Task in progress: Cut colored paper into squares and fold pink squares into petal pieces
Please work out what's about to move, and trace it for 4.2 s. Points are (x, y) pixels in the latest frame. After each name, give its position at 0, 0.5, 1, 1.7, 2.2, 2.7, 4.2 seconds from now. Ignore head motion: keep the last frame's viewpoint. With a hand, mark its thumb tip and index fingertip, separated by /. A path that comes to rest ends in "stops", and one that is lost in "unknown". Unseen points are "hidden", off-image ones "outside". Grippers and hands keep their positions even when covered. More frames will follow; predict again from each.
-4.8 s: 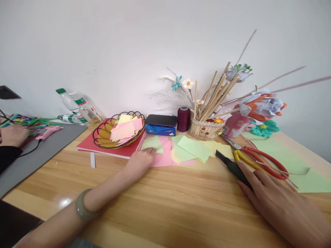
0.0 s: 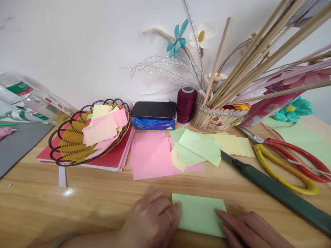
left hand: (176, 204)/(183, 208) (175, 205)/(181, 211) (179, 206)/(175, 214) (198, 206)/(207, 211) (191, 204)/(211, 201) (192, 207)/(209, 201) outside/(185, 237)

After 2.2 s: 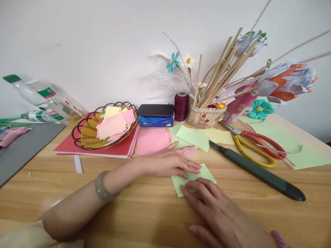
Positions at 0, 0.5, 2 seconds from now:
left hand: (187, 178)/(202, 175) (188, 179)/(201, 175) (170, 212)/(183, 202)
right hand: (192, 223)/(179, 191) outside/(175, 201) (225, 206)/(212, 182)

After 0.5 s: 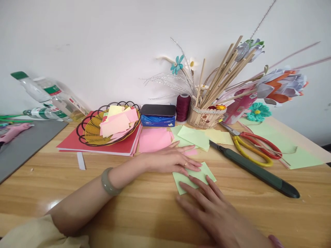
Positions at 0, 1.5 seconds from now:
left hand: (189, 176)/(202, 173) (172, 207)/(185, 198)
right hand: outside/(177, 196) (224, 202)/(213, 179)

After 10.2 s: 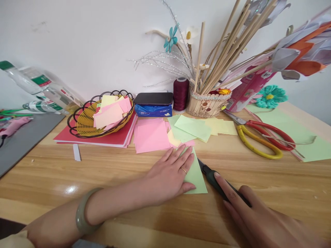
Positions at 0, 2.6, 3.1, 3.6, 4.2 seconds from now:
dark green craft knife: (223, 187) hidden (264, 173) stops
pink paper square: (152, 135) (153, 134) (144, 117) (161, 149) (180, 183)
small pink paper rectangle: hidden (178, 153) (169, 150) (194, 123) (192, 118)

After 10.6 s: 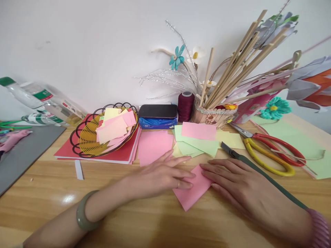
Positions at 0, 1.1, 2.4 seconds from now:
left hand: (184, 187)/(193, 188) (182, 186)/(193, 186) (178, 227)/(190, 210)
right hand: (214, 185)/(200, 174) outside/(199, 194) (222, 215)/(210, 185)

